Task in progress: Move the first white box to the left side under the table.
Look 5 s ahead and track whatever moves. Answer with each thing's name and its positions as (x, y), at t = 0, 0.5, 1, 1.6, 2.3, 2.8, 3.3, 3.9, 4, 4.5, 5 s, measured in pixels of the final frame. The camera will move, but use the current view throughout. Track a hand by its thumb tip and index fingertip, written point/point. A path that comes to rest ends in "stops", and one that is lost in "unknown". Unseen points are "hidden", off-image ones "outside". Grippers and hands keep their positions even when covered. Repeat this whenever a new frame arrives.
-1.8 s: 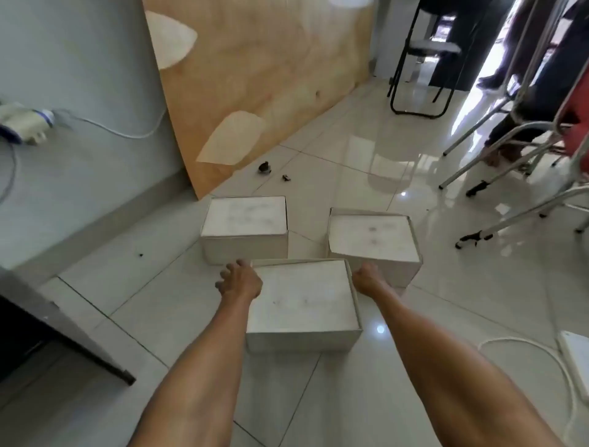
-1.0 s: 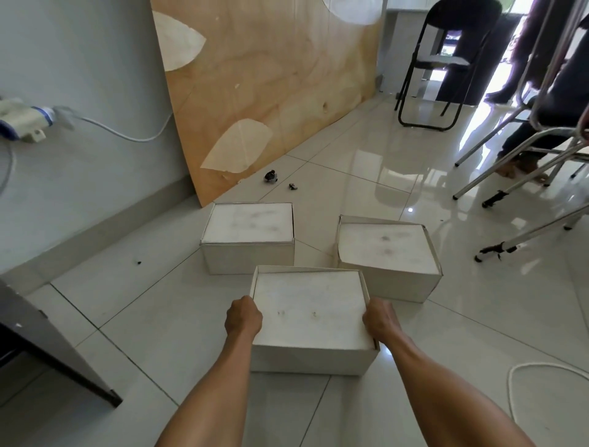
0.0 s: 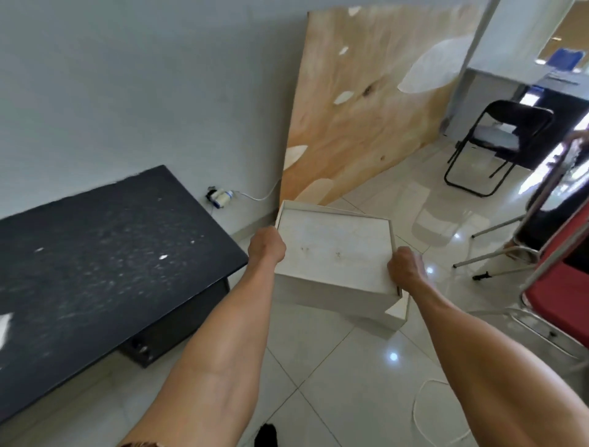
white cardboard box: (335, 257) (107, 353) outside outside outside outside outside outside outside outside outside
left hand: (269, 244)/(272, 242) outside unknown
right hand: (399, 263)/(395, 265) (230, 299)/(235, 294) outside outside outside outside outside outside outside outside outside

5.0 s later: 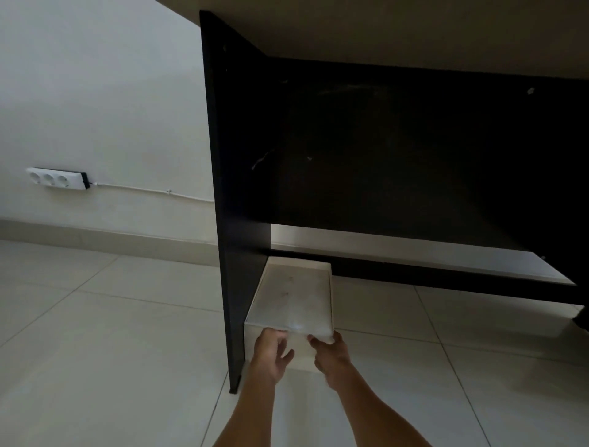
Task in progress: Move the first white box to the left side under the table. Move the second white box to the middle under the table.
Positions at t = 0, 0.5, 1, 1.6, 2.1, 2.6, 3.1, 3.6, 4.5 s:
left hand: (289, 342)/(289, 334) (318, 387)/(319, 391) outside unknown
right hand: (304, 334)/(324, 332) (372, 403)/(385, 405) outside unknown

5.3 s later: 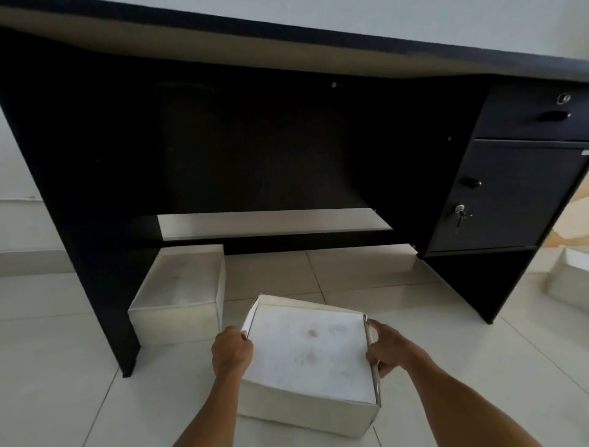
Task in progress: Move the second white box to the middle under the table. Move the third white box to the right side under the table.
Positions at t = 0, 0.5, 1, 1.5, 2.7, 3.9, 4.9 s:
white cardboard box: (310, 362) (306, 358) (301, 351) (265, 315) (255, 281) stops
left hand: (241, 335)/(237, 342) (207, 436)/(198, 442) (258, 347)/(254, 338) (239, 332)/(218, 353) (211, 302)/(218, 305) outside outside
right hand: (377, 359)/(363, 325) (348, 315)/(353, 304) (351, 352)/(355, 344) (292, 324)/(299, 333) (273, 289)/(278, 291) outside outside

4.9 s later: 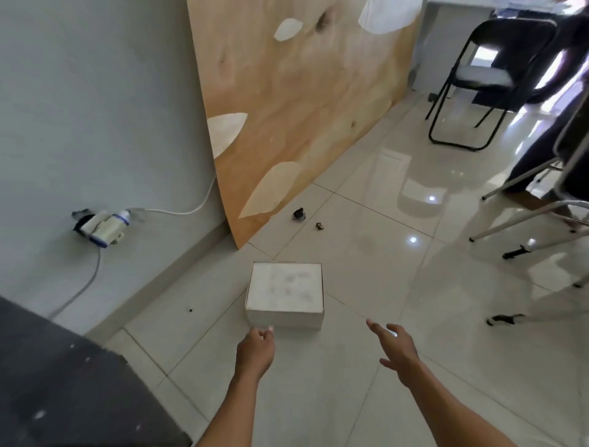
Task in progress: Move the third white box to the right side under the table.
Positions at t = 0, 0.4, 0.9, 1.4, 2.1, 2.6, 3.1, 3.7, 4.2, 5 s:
white cardboard box: (285, 295) (285, 295) (286, 296) (300, 292) (331, 427) outside outside outside outside outside
left hand: (268, 328)/(268, 341) (249, 293)/(244, 297) (251, 283)/(245, 291) (255, 275)/(250, 287) outside unknown
right hand: (367, 321)/(384, 326) (323, 276)/(325, 284) (322, 274)/(318, 286) (339, 266)/(335, 279) (415, 395)/(396, 401) outside unknown

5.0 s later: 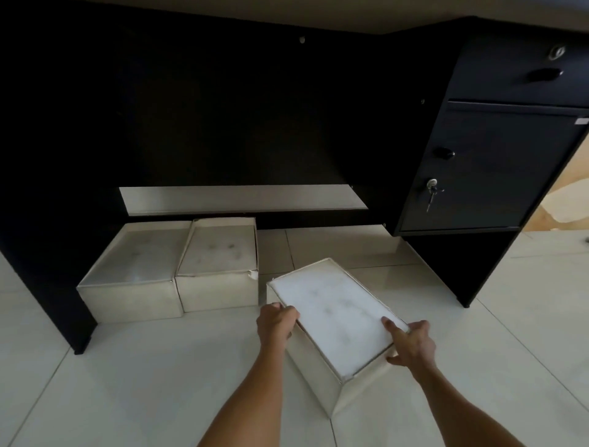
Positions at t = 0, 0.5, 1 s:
white cardboard box: (335, 330) (297, 290) (289, 256)
left hand: (300, 317)/(297, 317) (266, 297)/(264, 320) (245, 271)/(247, 273)
right hand: (383, 320)/(404, 330) (323, 297)/(325, 309) (309, 261)/(317, 280)

